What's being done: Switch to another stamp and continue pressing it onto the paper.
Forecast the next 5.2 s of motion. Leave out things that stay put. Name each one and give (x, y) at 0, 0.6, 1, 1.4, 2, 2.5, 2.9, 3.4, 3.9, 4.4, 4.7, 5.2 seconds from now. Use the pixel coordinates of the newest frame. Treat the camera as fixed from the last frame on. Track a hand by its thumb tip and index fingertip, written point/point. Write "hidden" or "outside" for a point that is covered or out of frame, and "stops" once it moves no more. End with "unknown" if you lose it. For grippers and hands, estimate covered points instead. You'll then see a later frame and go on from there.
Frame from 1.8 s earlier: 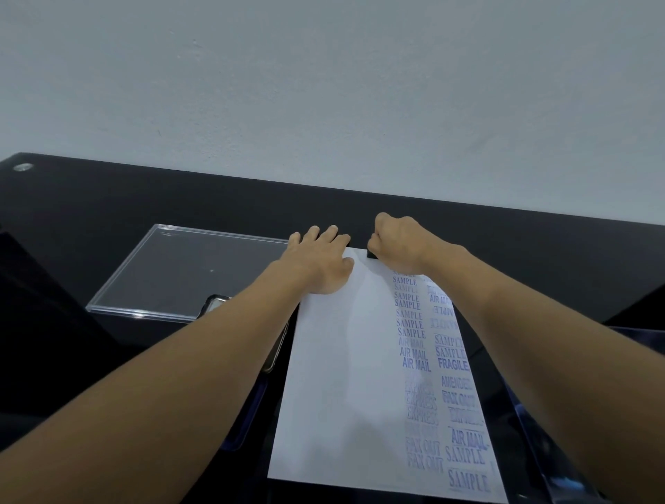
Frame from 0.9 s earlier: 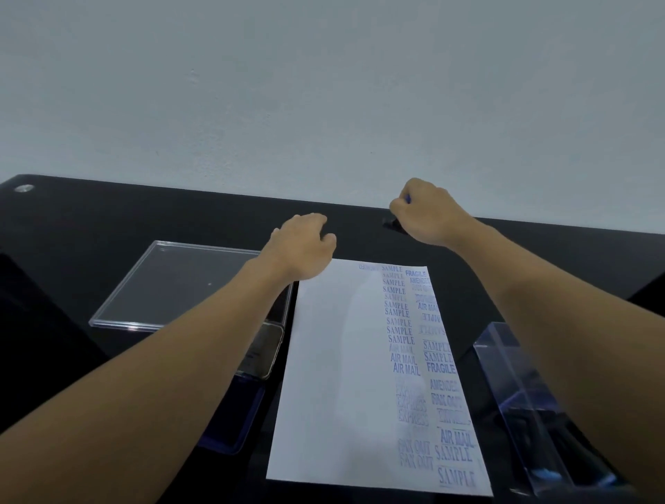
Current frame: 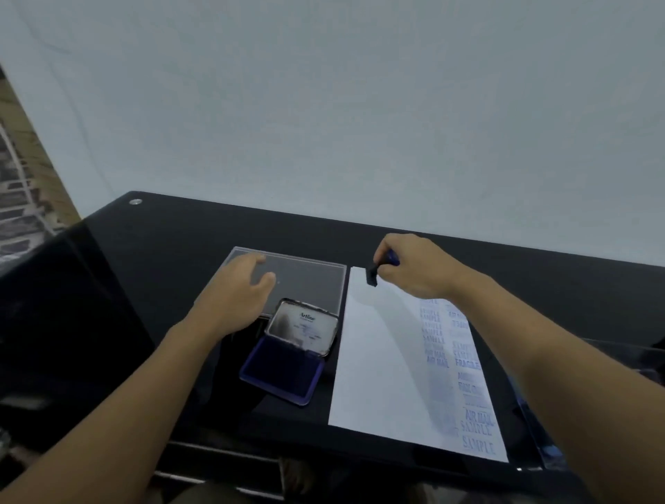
black rubber stamp with blue handle: (379, 267) (289, 341) (275, 343) hidden hidden hidden hidden (281, 335) (416, 279) (413, 272) (408, 273) (405, 276)
left hand: (271, 270)/(264, 253) (228, 342)/(224, 319) (227, 342)/(222, 318) (226, 341)/(221, 317) (227, 344)/(221, 321) (227, 343)/(221, 321) (228, 344)/(223, 322) (243, 316)/(235, 289) (339, 264)/(336, 243) (366, 275)/(363, 256) (366, 280)/(361, 266) (367, 283)/(360, 274)
right hand: (382, 266)/(376, 264) (282, 324)/(283, 331) (262, 339)/(269, 343) (256, 350)/(264, 350) (256, 348)/(262, 347) (255, 348)/(260, 346) (255, 349)/(259, 345) (270, 329)/(275, 334) (417, 269)/(417, 274) (412, 265)/(413, 268) (406, 267)/(407, 270) (403, 270)/(407, 272)

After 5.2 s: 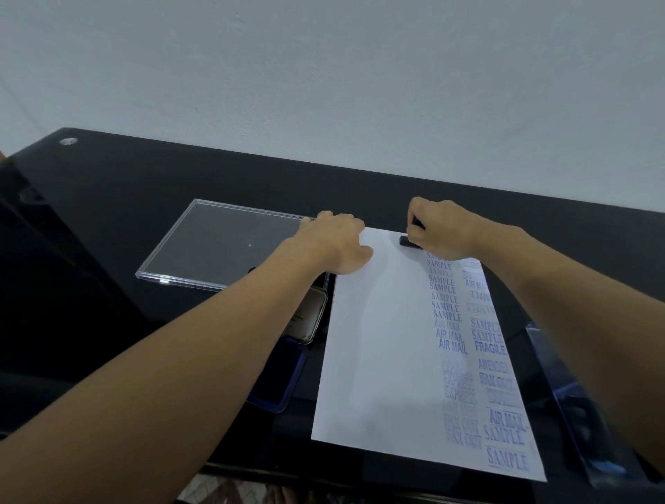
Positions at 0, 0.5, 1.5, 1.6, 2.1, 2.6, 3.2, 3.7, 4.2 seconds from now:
black rubber stamp with blue handle: (414, 236) (410, 238) (408, 238) (408, 238) (408, 238) (448, 209) (457, 235) (307, 299) (228, 334)
left hand: (365, 245)/(356, 233) (368, 250)/(358, 228) (367, 251)/(358, 229) (367, 251)/(358, 229) (365, 251)/(359, 224) (363, 214)/(355, 182) (276, 241)/(266, 204) (186, 318)/(178, 286) (179, 323)/(175, 291)
right hand: (411, 228)/(416, 231) (412, 227)/(420, 231) (410, 229)/(418, 230) (411, 230)/(418, 231) (411, 229)/(417, 231) (444, 194)/(447, 200) (453, 226)/(451, 235) (299, 285)/(307, 293) (212, 333)/(219, 333)

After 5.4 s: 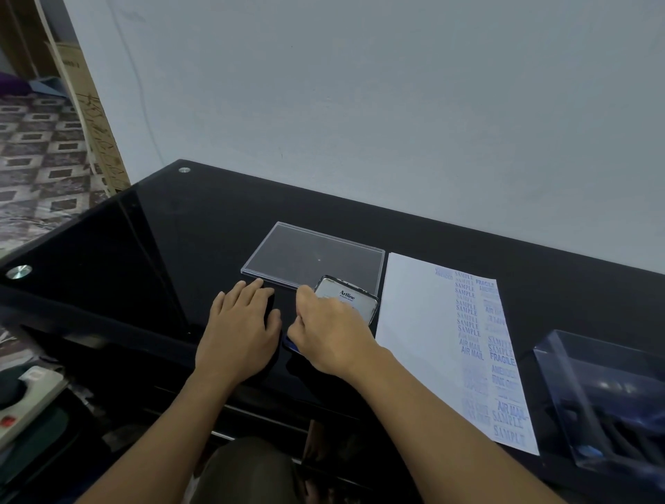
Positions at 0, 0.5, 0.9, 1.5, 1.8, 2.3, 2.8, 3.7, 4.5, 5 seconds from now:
black rubber stamp with blue handle: hidden hidden hidden hidden hidden hidden (387, 286) (451, 269) (445, 272) (443, 272)
left hand: (273, 309)/(269, 287) (273, 310)/(269, 288) (274, 309)/(269, 288) (273, 310)/(269, 288) (272, 311)/(268, 289) (273, 309)/(269, 287) (341, 260)/(338, 242) (413, 276)/(407, 252) (408, 284)/(396, 266) (408, 286)/(398, 263)
right hand: (297, 315)/(307, 314) (298, 316)/(307, 315) (297, 314)/(306, 314) (297, 319)/(306, 315) (301, 323)/(309, 318) (301, 322)/(309, 319) (392, 274)/(391, 281) (449, 260)/(452, 266) (443, 261)/(448, 269) (445, 263)/(450, 268)

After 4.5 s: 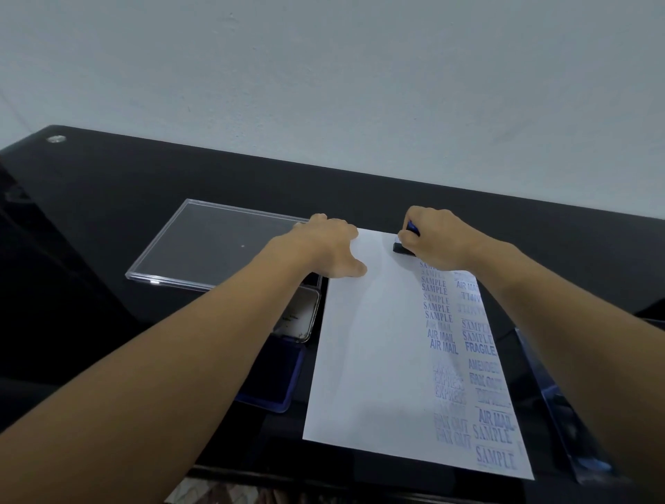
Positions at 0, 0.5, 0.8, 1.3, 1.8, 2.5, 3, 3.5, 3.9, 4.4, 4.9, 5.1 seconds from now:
black rubber stamp with blue handle: (406, 243) (404, 244) (404, 244) (403, 244) (402, 245) (402, 246) (403, 246) (440, 212) (477, 212) (533, 244) (601, 344) (579, 347)
left hand: (361, 264)/(347, 242) (362, 267)/(350, 238) (364, 268)/(349, 242) (363, 269)/(348, 241) (363, 269)/(349, 241) (364, 271)/(349, 240) (364, 269)/(353, 238) (366, 265)/(356, 230) (357, 210)/(347, 188) (376, 234)/(365, 209) (470, 308)/(452, 274) (500, 349)/(481, 310)
right hand: (403, 230)/(410, 239) (405, 233)/(412, 238) (405, 233)/(411, 238) (406, 234)/(412, 239) (405, 234)/(410, 239) (405, 234)/(412, 238) (403, 233)/(410, 238) (437, 192)/(439, 201) (474, 195)/(475, 206) (532, 224)/(529, 234) (609, 330)/(596, 345) (579, 351)/(566, 330)

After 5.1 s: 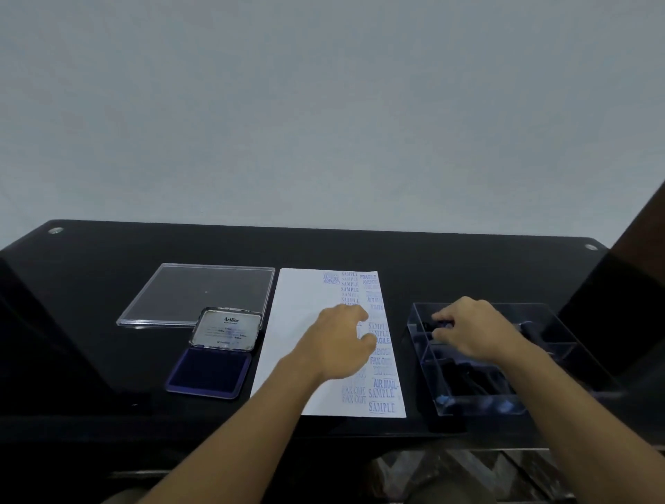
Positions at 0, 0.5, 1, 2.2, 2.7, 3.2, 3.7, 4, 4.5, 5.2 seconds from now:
black rubber stamp with blue handle: hidden hidden hidden (524, 323) (505, 299) (357, 306) (243, 338) (209, 347) (189, 352) hidden
left hand: (373, 330)/(367, 309) (407, 341)/(399, 314) (434, 338)/(425, 304) (477, 323)/(464, 294) (420, 294)/(412, 268) (272, 310)/(272, 293) (158, 337)/(156, 318) (150, 350)/(144, 327) stops
right hand: (435, 328)/(433, 317) (422, 344)/(431, 321) (476, 306)/(470, 318) (522, 323)/(532, 312) (505, 288)/(520, 299) (359, 296)/(375, 307) (237, 318)/(250, 331) (195, 332)/(215, 342) (178, 340)/(192, 344) (174, 343)/(187, 345)

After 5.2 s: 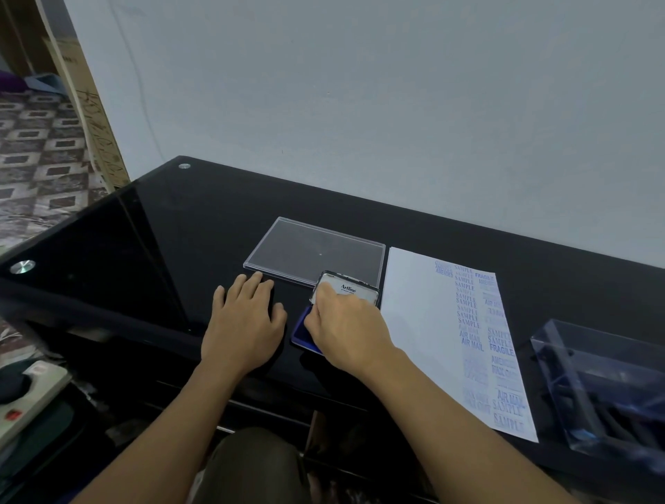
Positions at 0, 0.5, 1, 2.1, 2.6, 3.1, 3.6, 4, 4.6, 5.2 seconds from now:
black rubber stamp with blue handle: hidden hidden hidden (381, 289) (468, 267) (452, 267) (448, 267) (442, 272) stops
left hand: (277, 301)/(268, 278) (277, 303)/(268, 279) (277, 302)/(269, 279) (327, 262)/(320, 242) (419, 264)/(413, 241) (422, 290)/(409, 259) (419, 293)/(403, 267) stops
right hand: (310, 300)/(322, 305) (309, 302)/(319, 300) (309, 302)/(319, 303) (384, 272)/(391, 286) (468, 250)/(470, 262) (450, 254)/(452, 262) (446, 255)/(450, 263) stops

